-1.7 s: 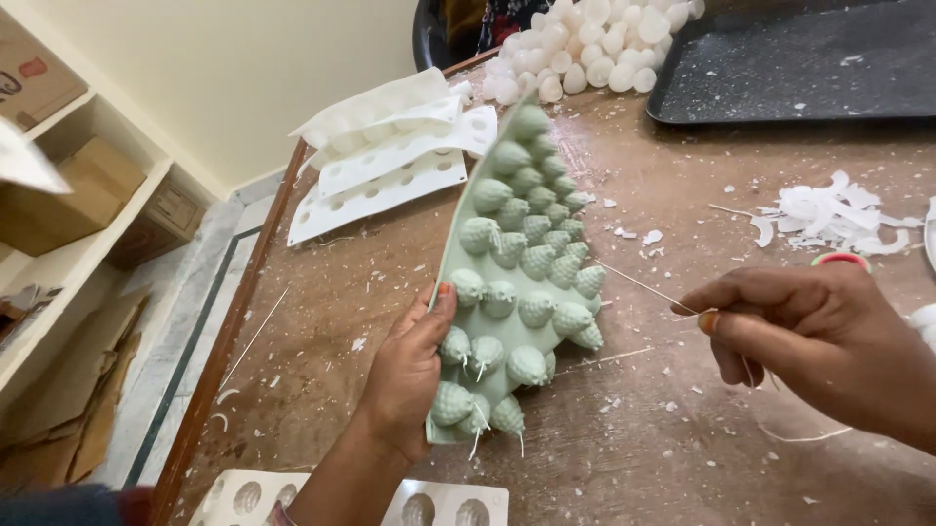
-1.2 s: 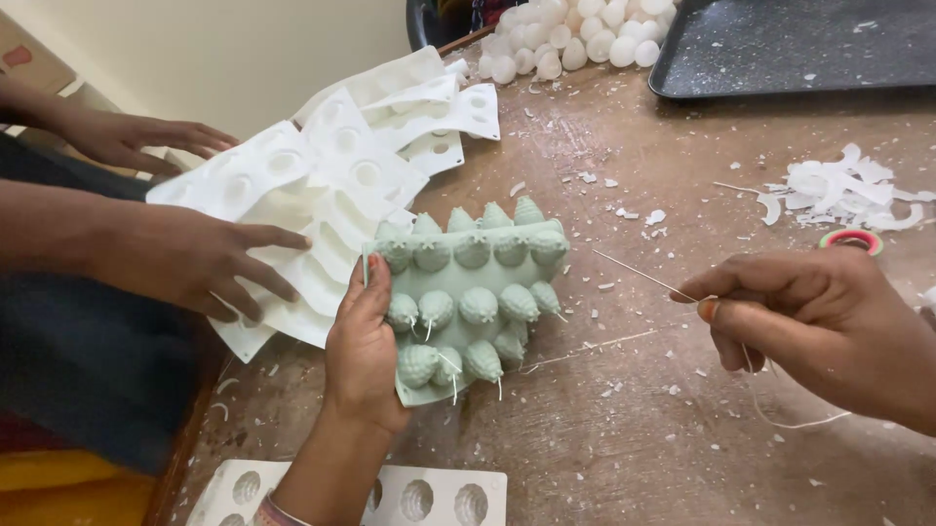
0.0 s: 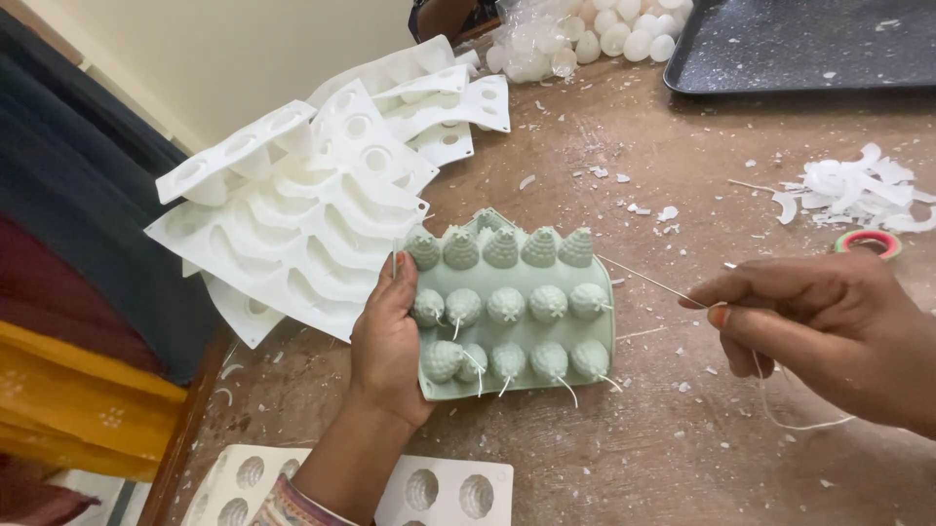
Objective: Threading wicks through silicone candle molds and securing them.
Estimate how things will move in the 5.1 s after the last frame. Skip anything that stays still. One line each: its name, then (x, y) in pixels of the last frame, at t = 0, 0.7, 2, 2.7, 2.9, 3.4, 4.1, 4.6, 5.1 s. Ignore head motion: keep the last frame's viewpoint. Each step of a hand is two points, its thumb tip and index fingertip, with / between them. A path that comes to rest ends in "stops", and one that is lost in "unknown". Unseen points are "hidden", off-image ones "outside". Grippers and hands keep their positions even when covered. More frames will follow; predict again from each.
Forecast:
green silicone mold: (509, 304) (446, 230) (648, 250) stops
long metal needle: (655, 283) hidden (647, 333) (581, 320) (590, 316) (566, 305) (567, 305) (570, 306) (581, 311)
green and red scissors: (863, 244) (863, 244) (863, 244) (847, 281) (847, 281) (855, 265) (887, 506) (779, 525) (759, 468)
white wick thread: (778, 421) (782, 448) (765, 472) (670, 387) (673, 389) (651, 382) (657, 389) (658, 387) (652, 401)
left hand: (400, 252)/(433, 231) (492, 303)/(496, 282) (644, 386)/(649, 379) (614, 354)/(618, 356) (628, 363)/(619, 338) (621, 371)/(606, 349) (626, 377)/(607, 357) (633, 376)/(613, 356) (638, 383)/(622, 363)
right hand: (734, 316)/(705, 309) (726, 381)/(698, 375) (691, 411)/(674, 415) (890, 327)/(848, 270) (895, 330)/(860, 261) (906, 301)/(926, 276) outside/(919, 471) outside (786, 511)/(729, 500)

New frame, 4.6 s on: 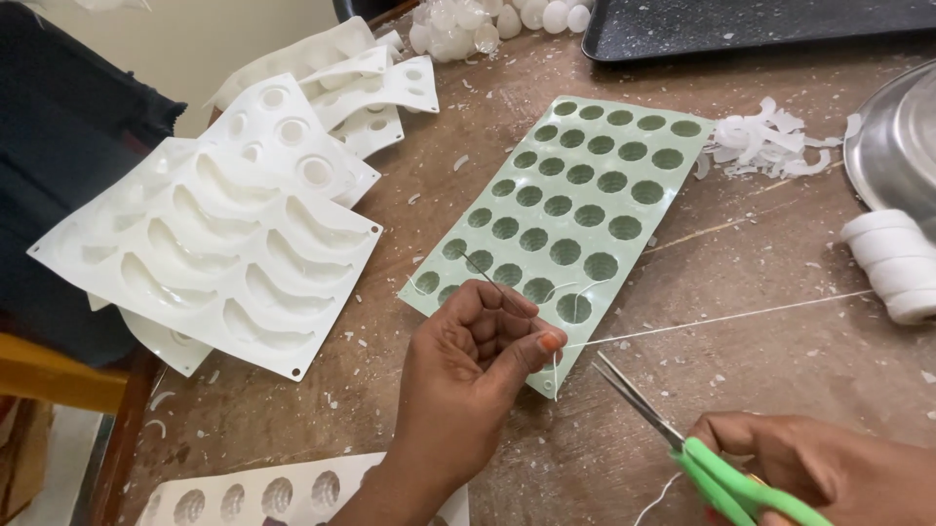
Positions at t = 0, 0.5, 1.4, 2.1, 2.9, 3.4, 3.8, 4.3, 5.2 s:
long metal needle: (486, 278) (497, 281) (507, 293) (508, 269) (542, 282) (552, 280) (573, 266) (581, 257) (579, 218)
green and red scissors: (695, 457) (672, 408) (670, 409) (740, 220) (734, 207) stops
white wick thread: (576, 346) (572, 360) (573, 374) (572, 372) (585, 377) (575, 379) (556, 369) (543, 345) (558, 332)
left hand: (552, 338)/(533, 323) (557, 345)/(542, 328) (556, 352)/(541, 336) (552, 344)/(540, 330) (564, 356)/(560, 339) (560, 356)/(561, 348) (549, 346)/(561, 344) (564, 353)/(534, 365) (553, 345)/(545, 340)
right hand: outside/(708, 486) (700, 443)/(656, 444) (696, 457)/(685, 452) (722, 238)/(801, 251) (733, 188)/(756, 203) (574, 356)/(549, 327) (566, 313)/(559, 321) (571, 308)/(562, 315) (569, 276)/(563, 288)

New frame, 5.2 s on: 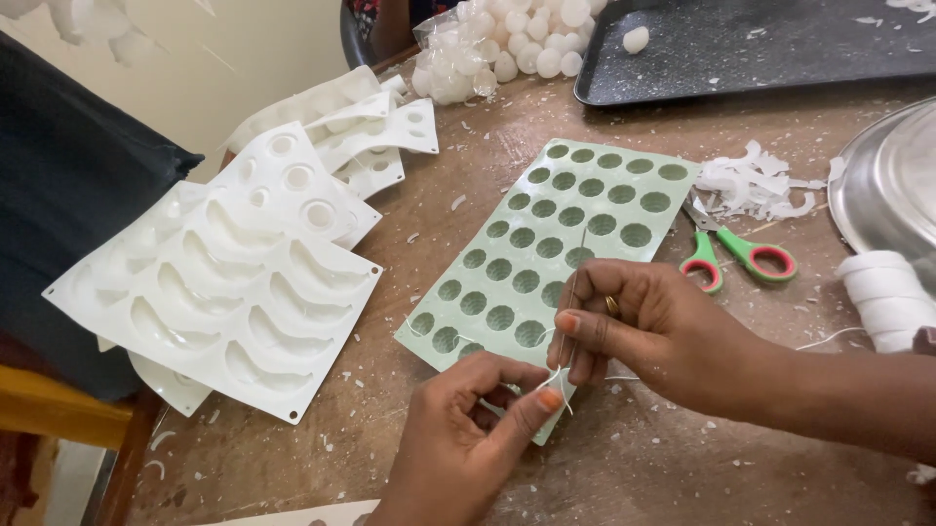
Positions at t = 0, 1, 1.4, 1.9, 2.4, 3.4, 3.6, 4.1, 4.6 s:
green silicone mold: (553, 251) (566, 277) (547, 276) (527, 255) (529, 252) (516, 260) (521, 262) (525, 257) (536, 259)
long metal needle: (578, 266) (585, 354) (584, 258) (537, 248) (561, 212) (550, 358) (548, 312) (551, 377) (561, 375)
white wick thread: (559, 383) (697, 433) (642, 364) (583, 334) (592, 305) (638, 442) (623, 406) (693, 476) hidden
left hand: (553, 397)/(546, 390) (475, 340)/(499, 337) (446, 330)/(472, 330) (543, 405)/(454, 352) (495, 385)/(538, 354) (482, 350)/(463, 335) (488, 353)/(495, 332) (501, 362)/(497, 335) (511, 369)/(507, 341)
right hand: (568, 326)/(563, 337) (639, 405)/(621, 402) (618, 320)/(594, 318) (561, 294)/(538, 291) (578, 250)/(553, 248) (603, 407)/(589, 392) (597, 367)/(574, 350) (598, 421)/(584, 418) (594, 412)/(582, 394)

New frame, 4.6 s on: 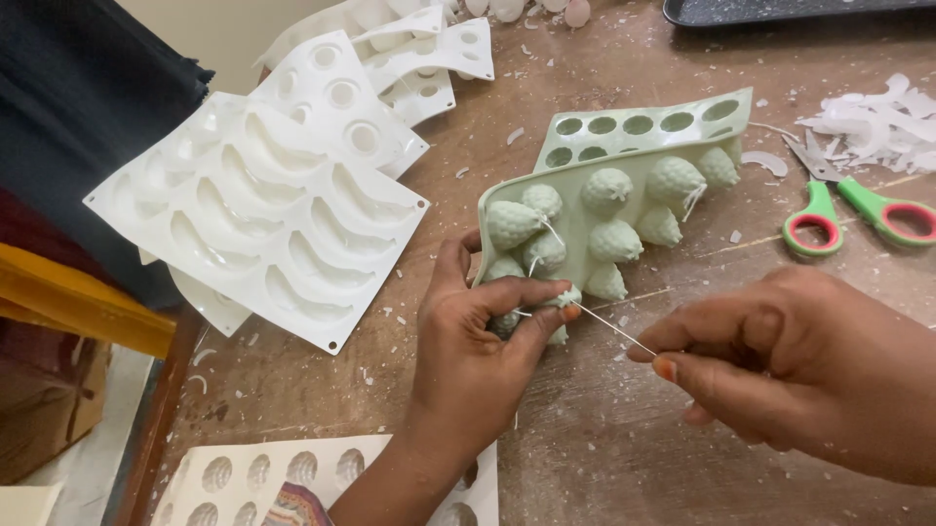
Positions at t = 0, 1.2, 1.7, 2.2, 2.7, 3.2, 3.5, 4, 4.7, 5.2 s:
green silicone mold: (607, 197) (626, 206) (628, 203) (626, 207) (623, 250) (648, 241) (633, 225) (630, 228) (624, 228) (621, 230)
long metal needle: (616, 330) (622, 351) (622, 345) (603, 328) (584, 311) (573, 268) (566, 242) (581, 234) (576, 232) (579, 226)
white wick thread: hidden hidden (676, 423) hidden hidden hidden (584, 288) (582, 284) stops
left hand: (566, 317)/(564, 287) (573, 326)/(578, 308) (585, 334)/(551, 350) (598, 341)/(565, 346) (659, 446)/(761, 502) (628, 370)/(665, 318) (559, 318)/(544, 262) (565, 312)/(568, 286) (562, 314)/(566, 289) (558, 318)/(564, 293)
right hand: (651, 372)/(635, 352) (650, 391)/(651, 398) (633, 381)/(648, 398) (606, 341)/(610, 368) (626, 340)/(602, 320) (567, 293)/(582, 317) (552, 253)/(567, 284) (561, 232)/(565, 262) (558, 251)/(571, 264) (571, 251)/(565, 250)

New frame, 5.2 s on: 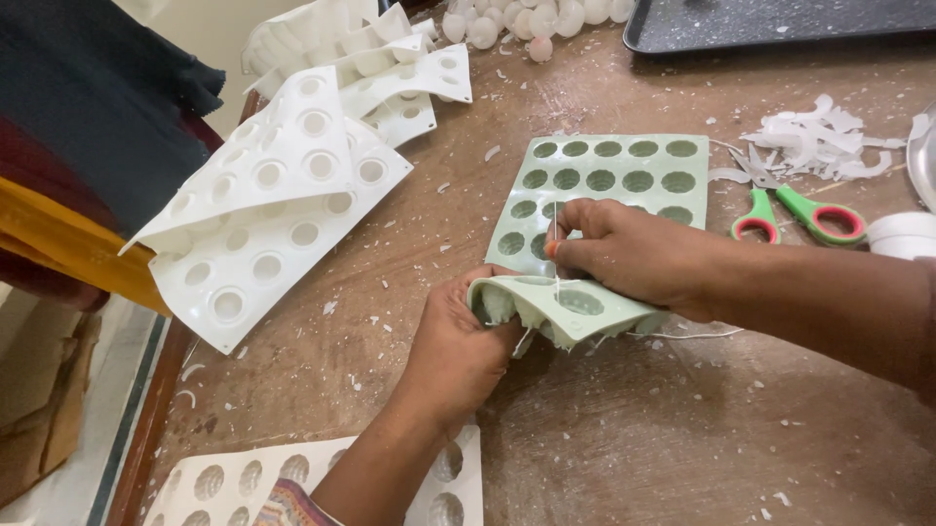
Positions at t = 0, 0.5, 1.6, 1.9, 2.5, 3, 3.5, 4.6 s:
green silicone mold: (594, 237) (599, 239) (587, 240) (583, 238) (604, 253) (597, 255) stops
white wick thread: (557, 285) (577, 263) (580, 268) (591, 277) (604, 293) (615, 308) (621, 315) (623, 325)
left hand: (539, 320)/(543, 296) (545, 344)/(540, 358) (534, 328)/(538, 315) (544, 333)/(545, 316) (548, 359)/(541, 309) (557, 346)/(547, 301) (561, 352)/(549, 308) (565, 362)/(553, 317)
right hand: (549, 258)/(544, 257) (544, 246)/(550, 235) (538, 239)/(542, 247) (545, 239)/(541, 250) (543, 248)/(548, 258) (547, 253)/(550, 261) (543, 242)/(547, 255) (544, 247)/(543, 255)

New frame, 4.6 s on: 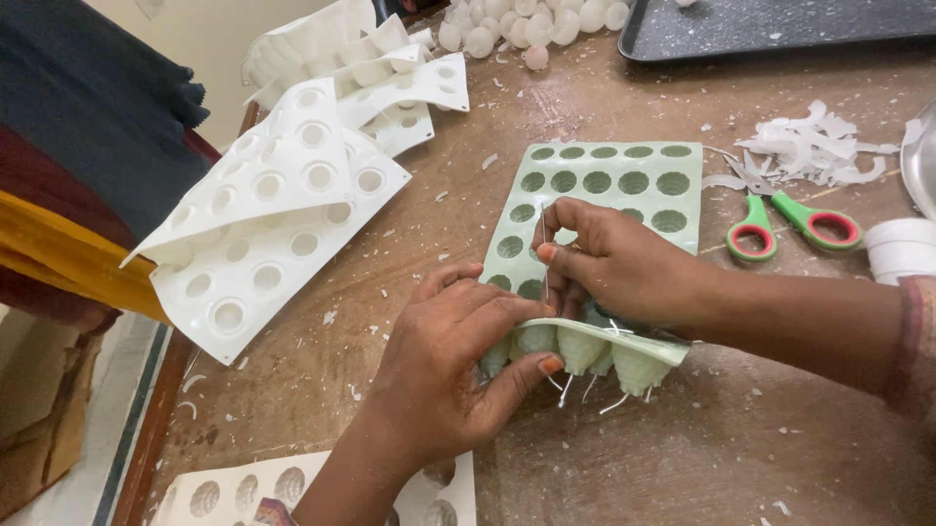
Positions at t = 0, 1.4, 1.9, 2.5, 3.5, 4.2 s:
green silicone mold: (588, 259) (586, 304) (591, 299) (581, 252) (590, 293) (589, 280)
long metal needle: (546, 248) (543, 295) (556, 300) (541, 218) (555, 250) (567, 253)
white wick thread: (617, 327) (546, 346) (564, 342) hidden (566, 294) (562, 321)
left hand: (558, 365)/(545, 321) (512, 342)/(491, 341) (532, 420)/(533, 388) (476, 276)/(455, 275) (572, 451)/(550, 327) (577, 375)/(550, 357)
right hand: (536, 250)/(535, 259) (534, 270)/(543, 279) (544, 283)/(553, 287) (556, 254)/(540, 227) (550, 269)/(561, 275) (567, 260)/(567, 258)

